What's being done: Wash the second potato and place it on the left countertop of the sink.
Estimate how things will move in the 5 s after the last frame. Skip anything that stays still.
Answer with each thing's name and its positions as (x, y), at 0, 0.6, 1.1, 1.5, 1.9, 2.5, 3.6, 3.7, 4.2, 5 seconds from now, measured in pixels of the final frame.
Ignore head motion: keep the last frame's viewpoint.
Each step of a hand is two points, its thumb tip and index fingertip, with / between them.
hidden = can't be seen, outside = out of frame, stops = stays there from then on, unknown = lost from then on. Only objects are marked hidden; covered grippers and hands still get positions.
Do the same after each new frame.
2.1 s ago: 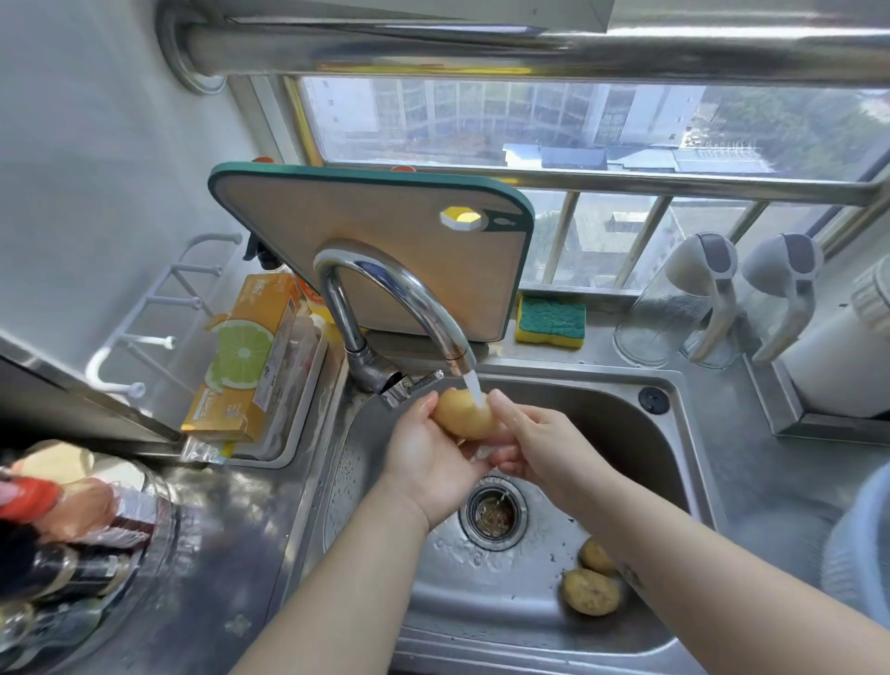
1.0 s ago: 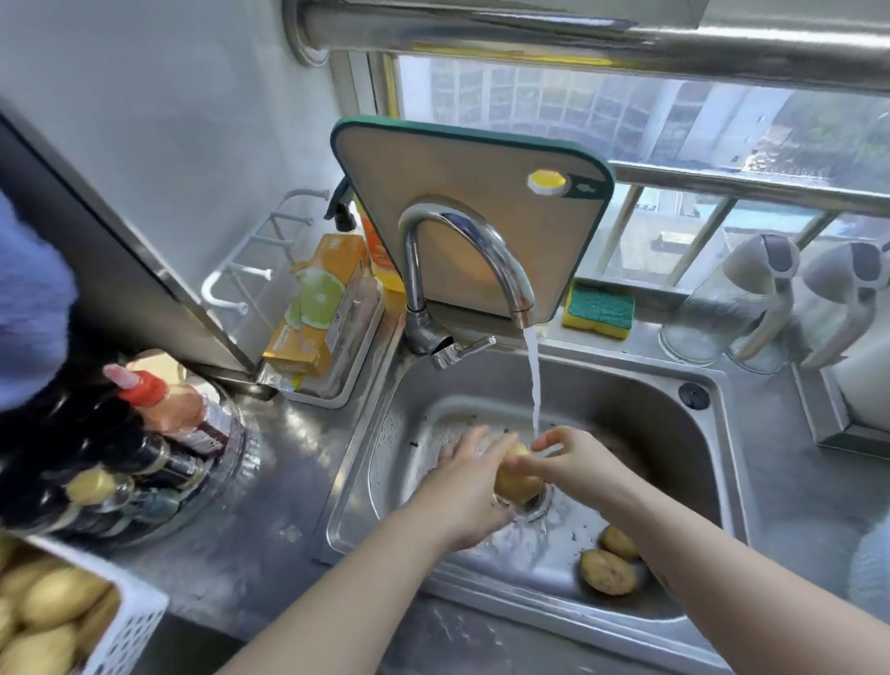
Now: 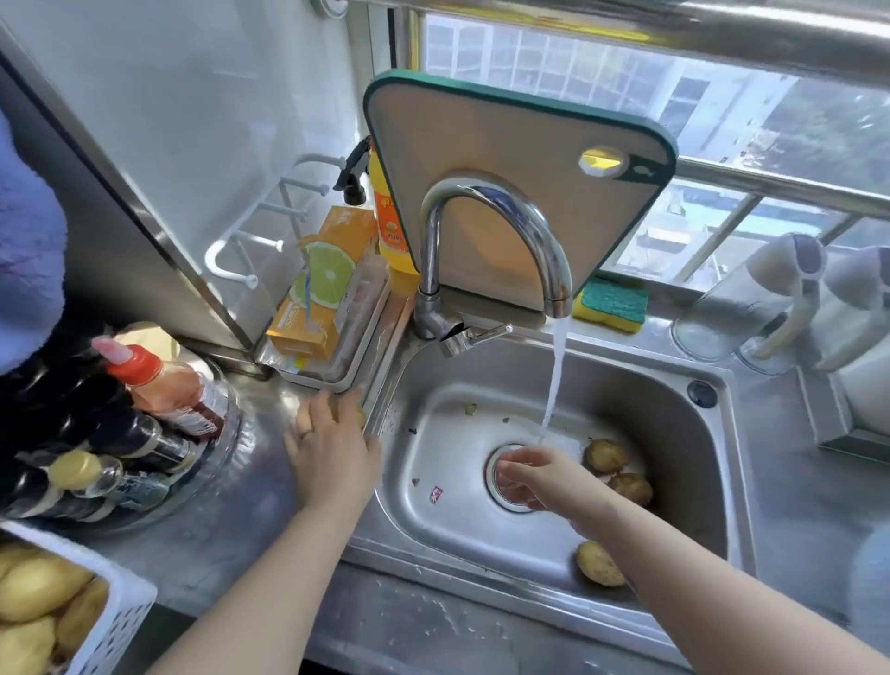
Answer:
yellow potato: (605, 455) (608, 449) (567, 428) (567, 400) (550, 403) (565, 414) (558, 396) (563, 396) (556, 402) (580, 403)
left hand: (369, 439)/(355, 398) (526, 462)/(534, 454) (529, 429)/(538, 435) (548, 388)/(564, 420) (558, 410)/(558, 409) (560, 400)/(587, 403) (529, 380)/(554, 396) (526, 386)/(556, 397) (551, 420)/(550, 380) (573, 387)/(572, 350)
right hand: (499, 465)/(495, 471) (610, 464)/(602, 435) (537, 425)/(542, 424) (546, 402)/(537, 395) (563, 387)/(527, 399) (555, 384)/(543, 396) (531, 400)/(537, 369) (532, 400)/(542, 375) (562, 378)/(533, 380) (577, 384)/(550, 385)

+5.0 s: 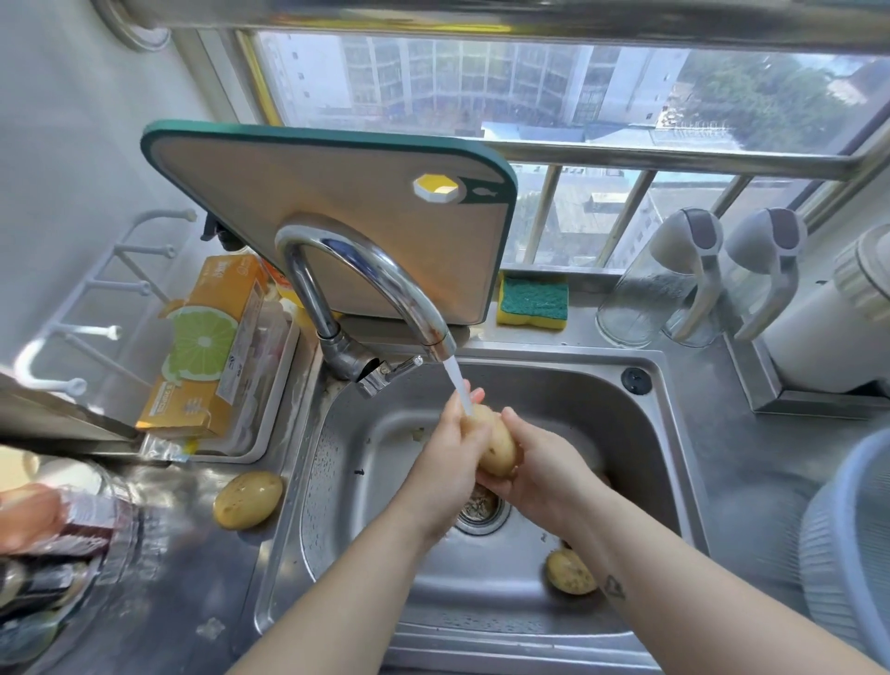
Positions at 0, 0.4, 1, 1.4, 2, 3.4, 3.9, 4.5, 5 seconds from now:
yellow potato: (489, 440) (462, 438) (464, 417) (447, 423) (462, 426) (444, 417) (451, 420) (466, 431) (480, 423)
left hand: (489, 415)/(484, 374) (452, 392)/(467, 383) (450, 381)/(461, 365) (423, 385)/(441, 383) (433, 382)/(457, 384) (410, 382)/(438, 380) (453, 386)/(445, 376) (465, 411)/(462, 386) (456, 388)/(469, 373)
right hand: (495, 409)/(468, 415) (467, 411)/(443, 407) (476, 390)/(449, 395) (455, 413)/(434, 394) (448, 414)/(438, 395) (445, 415)/(429, 395) (471, 400)/(453, 386) (473, 401)/(453, 408) (486, 398)/(458, 392)

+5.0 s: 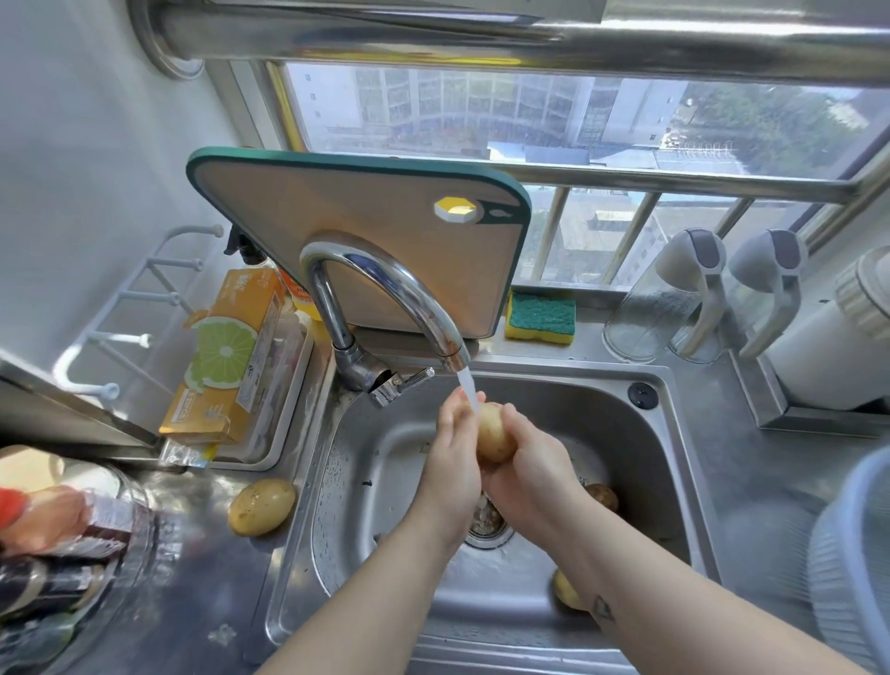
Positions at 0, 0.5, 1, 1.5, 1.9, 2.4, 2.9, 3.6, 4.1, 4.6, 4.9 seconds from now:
yellow potato: (491, 433) (490, 433) (487, 428) (468, 426) (468, 428) (458, 436) (473, 433) (456, 436) (470, 431) (470, 436) (459, 430)
left hand: (468, 399)/(480, 384) (463, 401)/(484, 387) (467, 395)/(480, 386) (491, 418)/(471, 391) (432, 399)/(462, 394) (463, 406)/(450, 382) (452, 404)/(469, 383) (451, 399)/(479, 409) (448, 400)/(486, 397) (449, 400)/(470, 398) (448, 395)/(472, 399)
right hand: (497, 409)/(470, 402) (492, 408)/(467, 414) (464, 436)/(474, 393) (484, 401)/(458, 410) (444, 439)/(453, 405) (459, 422)/(442, 413) (454, 423)/(449, 410) (464, 458)/(441, 404) (455, 403)/(448, 415) (458, 401)/(444, 406) (460, 400)/(441, 399)

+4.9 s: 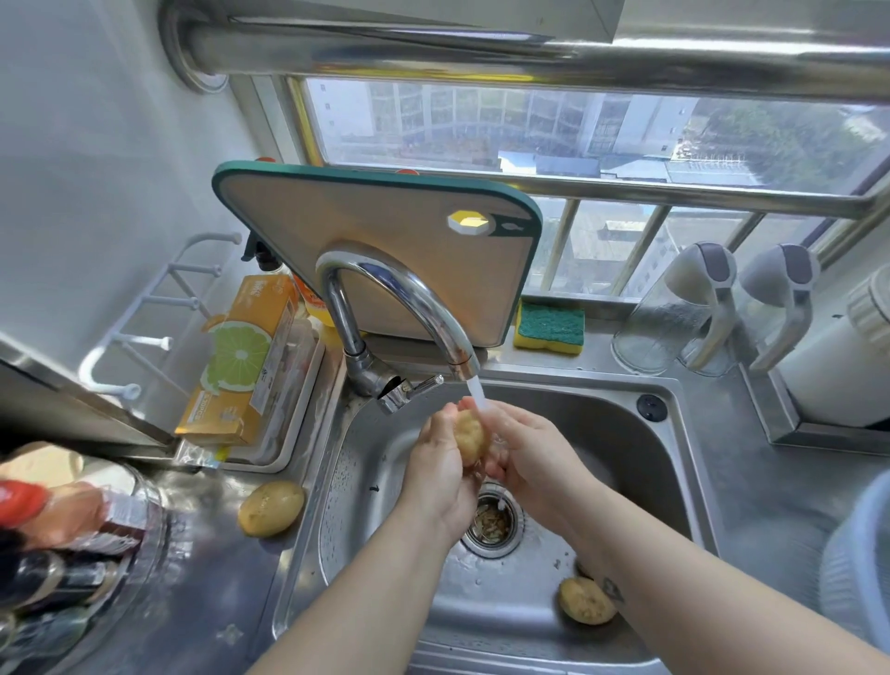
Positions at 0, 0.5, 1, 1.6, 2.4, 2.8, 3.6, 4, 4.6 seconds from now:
yellow potato: (467, 437) (462, 437) (472, 433) (472, 439) (473, 431) (467, 432) (477, 428) (471, 441) (473, 418)
left hand: (457, 403)/(480, 407) (457, 415)/(482, 422) (468, 401)/(506, 426) (450, 403)/(501, 436) (446, 396)/(494, 431) (437, 394)/(488, 431) (445, 395)/(486, 439) (444, 398)/(496, 442) (477, 412)/(472, 393)
right hand: (468, 408)/(449, 407) (469, 445)/(449, 415) (481, 397)/(459, 426) (463, 428)/(452, 410) (452, 437)/(449, 395) (464, 411)/(448, 398) (449, 448)/(457, 407) (466, 407)/(452, 421) (484, 380)/(460, 399)

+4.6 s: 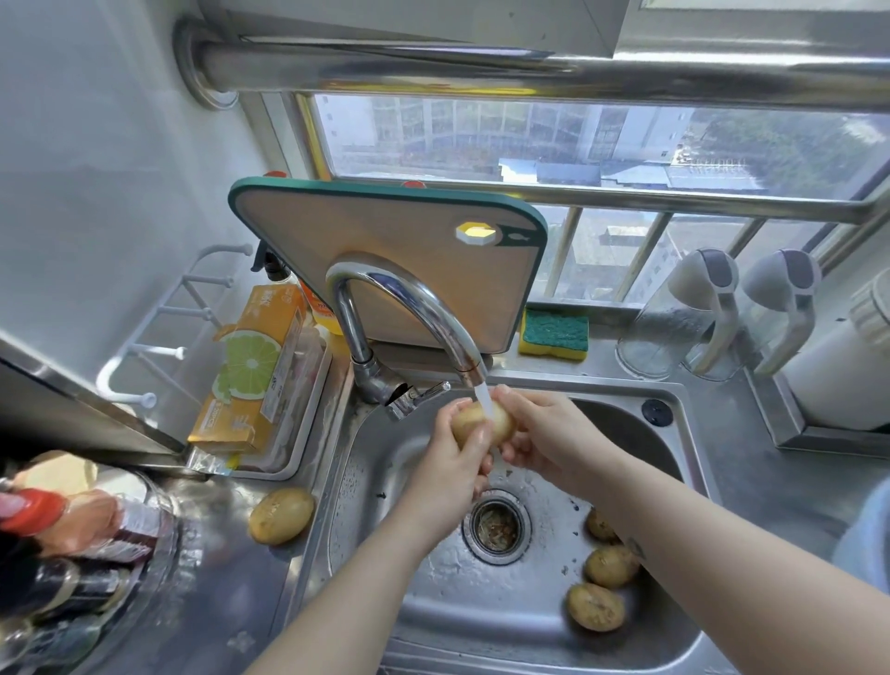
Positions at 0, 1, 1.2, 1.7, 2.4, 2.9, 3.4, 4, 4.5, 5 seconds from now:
yellow potato: (481, 425) (486, 435) (481, 433) (472, 438) (474, 441) (481, 443) (484, 432) (483, 438) (483, 431) (508, 443)
left hand: (484, 418)/(479, 399) (488, 409)/(486, 392) (504, 415)/(480, 395) (474, 413)/(478, 410) (454, 409)/(503, 420) (462, 415)/(490, 417) (458, 410)/(484, 413) (470, 404)/(506, 452) (479, 424)/(477, 395) (472, 398)/(510, 411)
right hand: (491, 387)/(467, 406) (495, 400)/(462, 436) (501, 395)/(459, 440) (458, 460)/(465, 408) (479, 419)/(455, 420) (477, 414)/(469, 439) (462, 421)/(457, 425) (485, 396)/(476, 428) (495, 389)/(467, 436) (498, 429)/(481, 441)

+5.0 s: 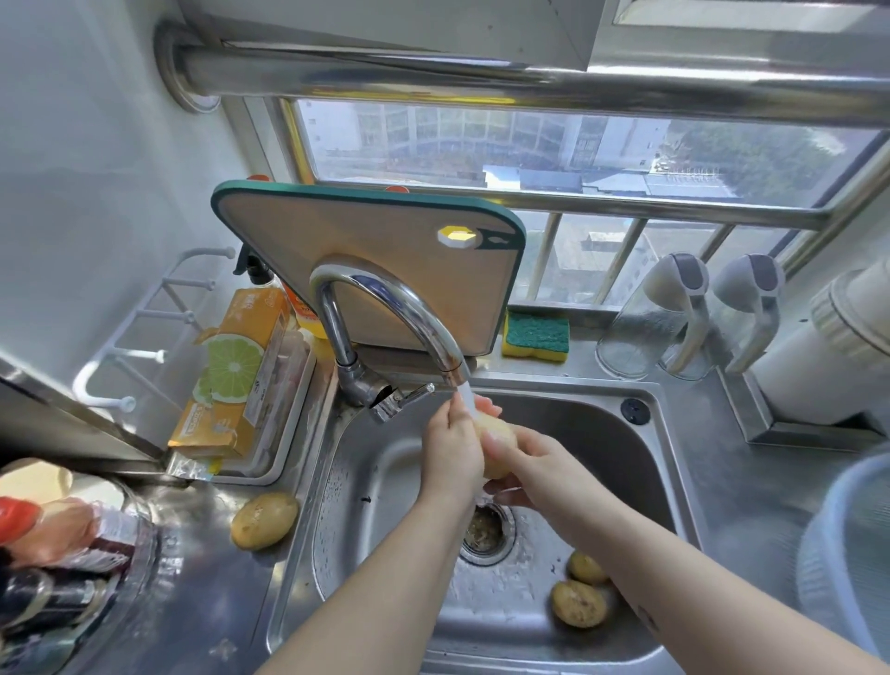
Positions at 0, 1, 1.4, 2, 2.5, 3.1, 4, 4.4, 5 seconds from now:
yellow potato: (491, 443) (484, 429) (486, 438) (492, 447) (484, 445) (483, 440) (464, 437) (483, 461) (291, 538)
left hand: (455, 399)/(493, 410) (501, 426)/(477, 372) (469, 400)/(487, 390) (483, 424)/(501, 398) (482, 434)/(493, 399) (455, 393)/(488, 392) (442, 408)/(463, 395) (473, 447)/(480, 437) (312, 553)/(291, 508)
right hand: (481, 428)/(464, 440) (474, 425)/(472, 445) (474, 425)/(477, 459) (474, 440)/(484, 470) (465, 433)/(479, 470) (465, 412)/(454, 433) (458, 411)/(441, 418) (460, 491)/(465, 406) (400, 539)/(401, 508)

